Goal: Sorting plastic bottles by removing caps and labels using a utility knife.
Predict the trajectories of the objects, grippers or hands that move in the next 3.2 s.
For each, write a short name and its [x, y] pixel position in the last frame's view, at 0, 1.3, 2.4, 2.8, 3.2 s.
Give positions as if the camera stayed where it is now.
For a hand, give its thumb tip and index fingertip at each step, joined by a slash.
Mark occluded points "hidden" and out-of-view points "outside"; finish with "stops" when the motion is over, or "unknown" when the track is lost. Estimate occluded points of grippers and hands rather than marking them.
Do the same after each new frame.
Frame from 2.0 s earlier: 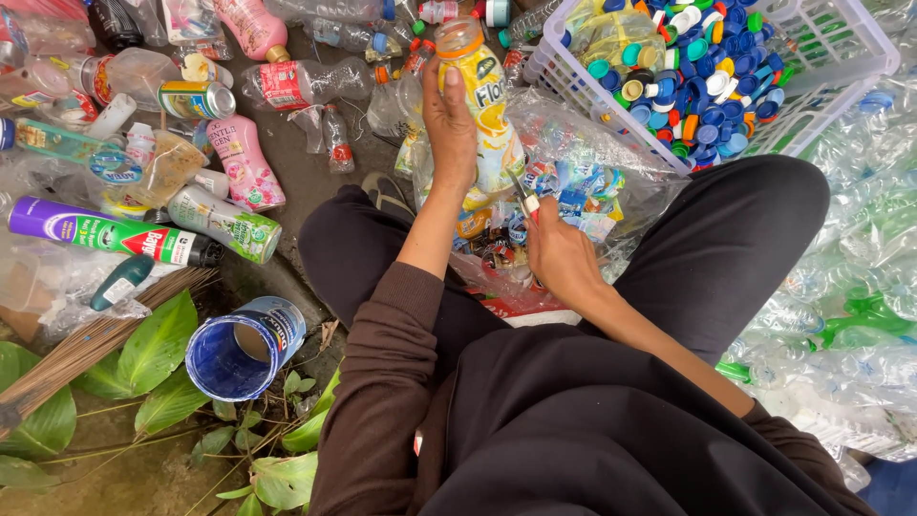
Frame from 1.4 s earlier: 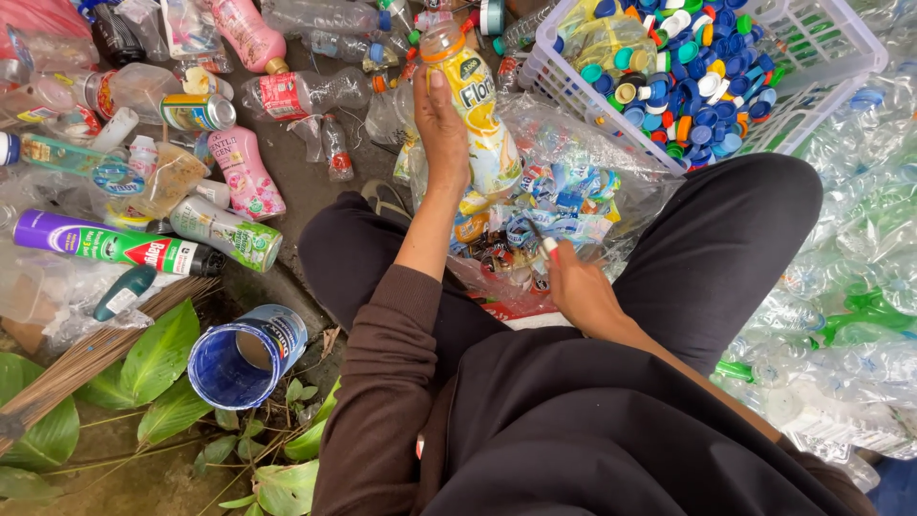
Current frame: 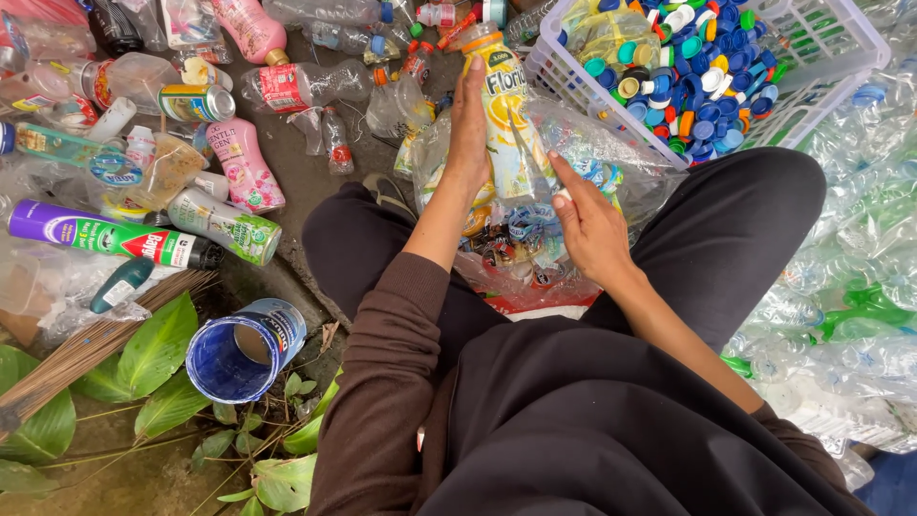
clear juice bottle with orange neck ring: [507, 119] [535, 136] [464, 98] [544, 125] [557, 132]
yellow Floridina label: [509, 123] [558, 123] [473, 187] stops
red and white utility knife: [545, 172] [595, 210] [583, 213] [597, 196] [605, 196]
left hand: [474, 69]/[492, 59] [550, 115]/[517, 85] [463, 79]/[438, 34] [561, 116]/[530, 66] [562, 171]/[540, 154]
right hand: [558, 195]/[559, 155] [607, 171]/[607, 137] [576, 214]/[592, 203] [559, 213]/[567, 186] [568, 203]/[573, 204]

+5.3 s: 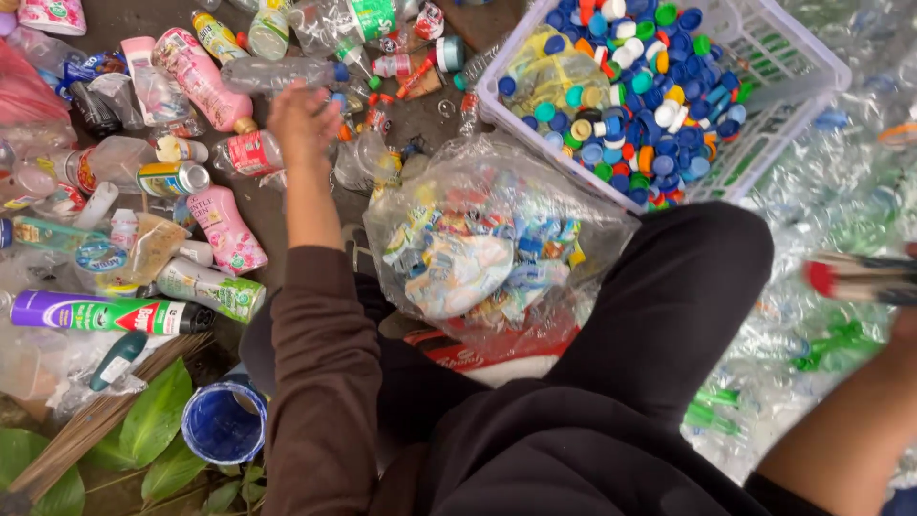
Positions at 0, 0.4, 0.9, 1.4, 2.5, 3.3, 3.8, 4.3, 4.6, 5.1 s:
red and white utility knife: [867, 280] [669, 169] [625, 189] [545, 251] [490, 342] [493, 354] [516, 332] [512, 342] [501, 346] [533, 312]
large clear Sprite bottle: [344, 22] [360, 36] [383, 72] [468, 222] [445, 301] [445, 297] [467, 318] [467, 331] [465, 329] [478, 337]
green and white Sprite label: [372, 16] [370, 34] [386, 67] [470, 245] [443, 332] [439, 347] [463, 385] [460, 403] [456, 403] [465, 438]
green bottle cap: hidden [428, 20] [415, 16] [467, 65] [433, 172] [423, 171] [455, 202] [435, 205] [436, 208] [464, 205]
left hand: [301, 92]/[301, 82] [352, 74]/[322, 30] [389, 108]/[349, 77] [487, 281]/[443, 209] [448, 291]/[424, 262] [438, 287]/[419, 260] [493, 331]/[442, 284] [476, 319]/[436, 287] [474, 319]/[437, 286] [479, 322]/[443, 277]
right hand: [915, 236]/[896, 238] [700, 127]/[689, 125] [645, 149]/[622, 148] [512, 247]/[543, 212] [490, 364]/[496, 351] [496, 378]/[504, 370] [494, 338]/[513, 326] [492, 343]/[499, 329] [499, 350]/[503, 337] [491, 323]/[518, 298]

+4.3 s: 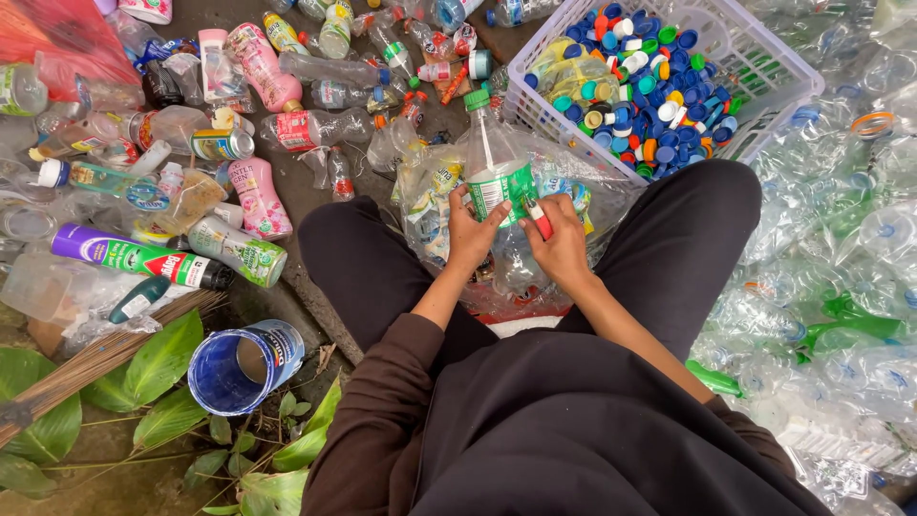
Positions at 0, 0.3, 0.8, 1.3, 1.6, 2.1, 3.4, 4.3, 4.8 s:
red and white utility knife: [539, 219] [527, 231] [559, 189] [584, 206] [574, 204] [590, 190] [597, 196] [614, 107] [635, 122]
large clear Sprite bottle: [502, 193] [499, 196] [511, 199] [517, 197] [512, 198] [500, 189] [485, 168] [546, 208] [546, 196]
green and white Sprite label: [503, 193] [499, 195] [511, 199] [525, 197] [527, 198] [527, 185] [536, 254] stops
green bottle cap: [477, 99] [477, 104] [502, 100] [520, 93] [527, 94] [494, 84] [492, 74] [579, 126] [550, 123]
left hand: [507, 203]/[470, 185] [505, 203]/[471, 186] [509, 205]/[478, 173] [500, 203]/[486, 177] [481, 194]/[490, 187] [502, 208]/[482, 175] [499, 209]/[467, 158] [529, 229]/[519, 159] [568, 224]/[518, 194]
right hand: [520, 221]/[527, 206] [525, 235]/[530, 222] [521, 200]/[546, 178] [583, 186]/[577, 193] [549, 200]/[556, 194] [579, 173]/[581, 170] [572, 190]/[574, 182] [590, 128]/[595, 126] [609, 118]/[609, 121]

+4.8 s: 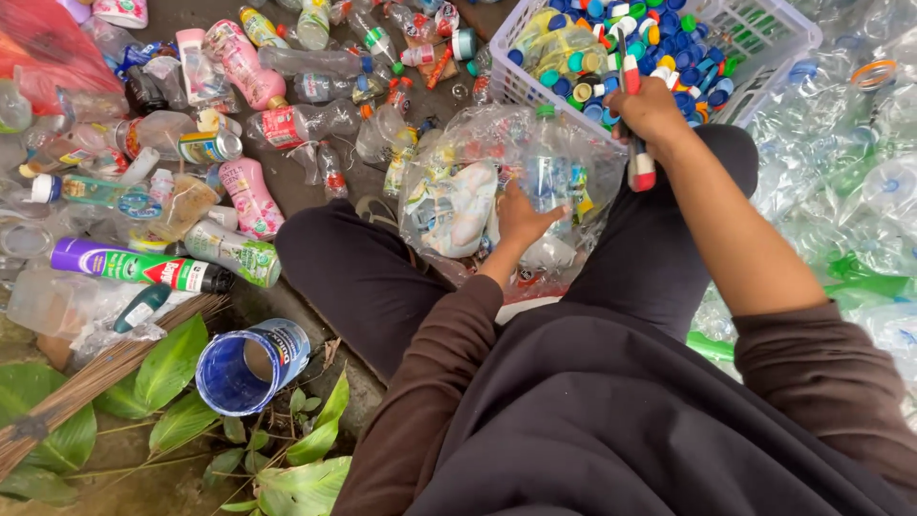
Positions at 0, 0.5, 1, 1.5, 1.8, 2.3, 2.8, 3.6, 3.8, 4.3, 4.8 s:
red and white utility knife: [635, 107] [595, 195] [626, 136] [681, 18] outside [700, 6] [741, 43] outside [752, 17] [736, 45] [718, 32]
large clear Sprite bottle: [545, 186] [543, 203] [540, 153] [577, 134] [591, 127] [586, 132] [595, 110] [582, 113] [577, 124] [572, 137] [565, 133]
green bottle cap: [546, 110] [529, 90] [510, 67] [619, 36] [645, 37] [683, 37] [715, 37] [705, 21] [694, 22] [697, 45] [666, 37]
left hand: [568, 214]/[516, 185] [556, 217]/[513, 203] [542, 191]/[504, 168] [556, 187]/[524, 138] [554, 195]/[537, 118] [536, 180]/[540, 133] [533, 219]/[482, 130] [468, 152]/[507, 168] [462, 160]/[506, 185] [466, 169]/[503, 190] [465, 173]/[514, 204]
right hand: [608, 105]/[608, 108] [582, 166]/[585, 157] [619, 92]/[618, 96] [638, 33]/[678, 35] [683, 19]/[702, 29] [659, 39]/[674, 53] outside/[714, 29] outside/[718, 8] [700, 37]/[700, 7] [712, 64]/[715, 27] [685, 48]/[695, 11]

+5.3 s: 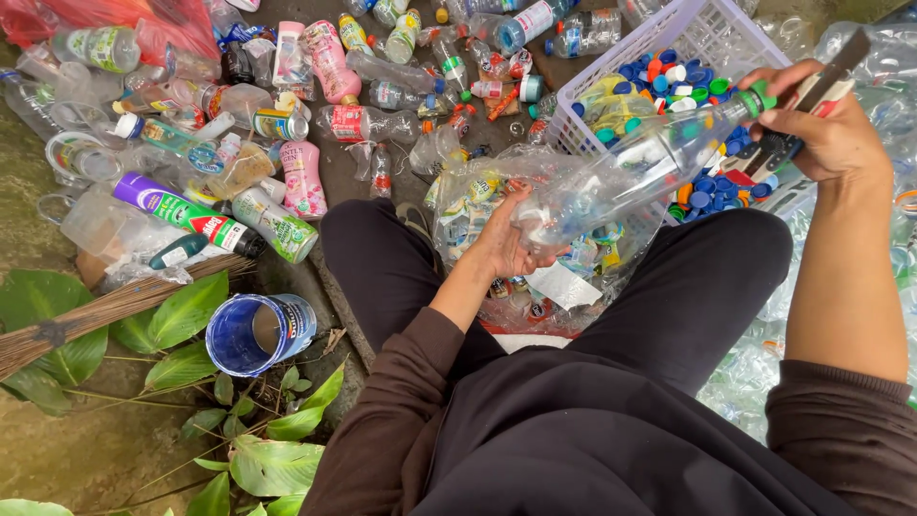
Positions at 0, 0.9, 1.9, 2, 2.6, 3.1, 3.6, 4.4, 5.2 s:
red and white utility knife: [800, 109] [736, 143] [619, 227] [629, 225] [634, 214] [635, 177] [614, 229] [603, 220] [662, 234]
large clear Sprite bottle: [630, 172] [581, 120] [562, 165] [570, 172] [572, 195] [578, 199] [568, 158] [551, 127] [634, 142]
left hand: [524, 188]/[558, 223] [525, 198]/[537, 188] [562, 200]/[547, 186] [567, 206]/[548, 194] [578, 206]/[560, 155] [584, 197]/[563, 172] [554, 179]/[535, 197] [518, 171]/[521, 191] [603, 191]/[584, 201]
right hand: [759, 120]/[772, 94] [708, 128]/[713, 104] [578, 238]/[587, 224] [582, 224]/[592, 203] [589, 225]/[603, 209] [588, 197]/[608, 184] [567, 225]/[582, 214] [553, 249]/[580, 193] [619, 224]/[631, 231]

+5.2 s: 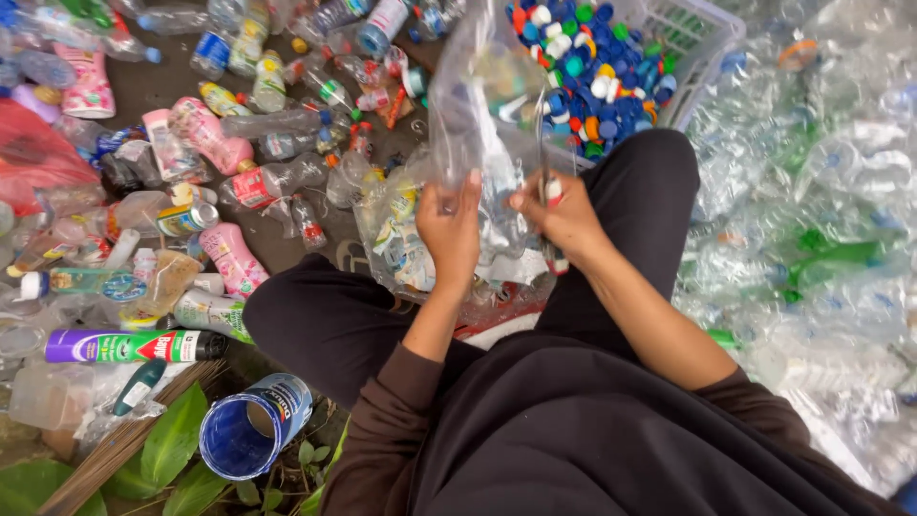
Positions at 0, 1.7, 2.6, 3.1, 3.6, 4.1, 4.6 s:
red and white utility knife: [550, 193] hidden [414, 41] [422, 50] [427, 54] [431, 55] [443, 71]
clear Fanta bottle with red label: [272, 182] [272, 182] [297, 201] [374, 156] [348, 188] stops
clear unlabelled bottle with blue cap: [275, 123] [275, 123] [276, 160] [371, 80] [361, 99] stops
clear plastic cup: [350, 178] [350, 178] [350, 178] [315, 220] [326, 242] [153, 271] hidden
small yellow-labelled bottle with orange cap: hidden [331, 213] [331, 213] [346, 223] [370, 250] stops
left hand: [478, 180]/[468, 195] [179, 266]/[188, 268] [288, 170]/[231, 189] [332, 181]/[321, 175] [320, 264]/[313, 247] [175, 306]/[125, 281] outside/[167, 2]

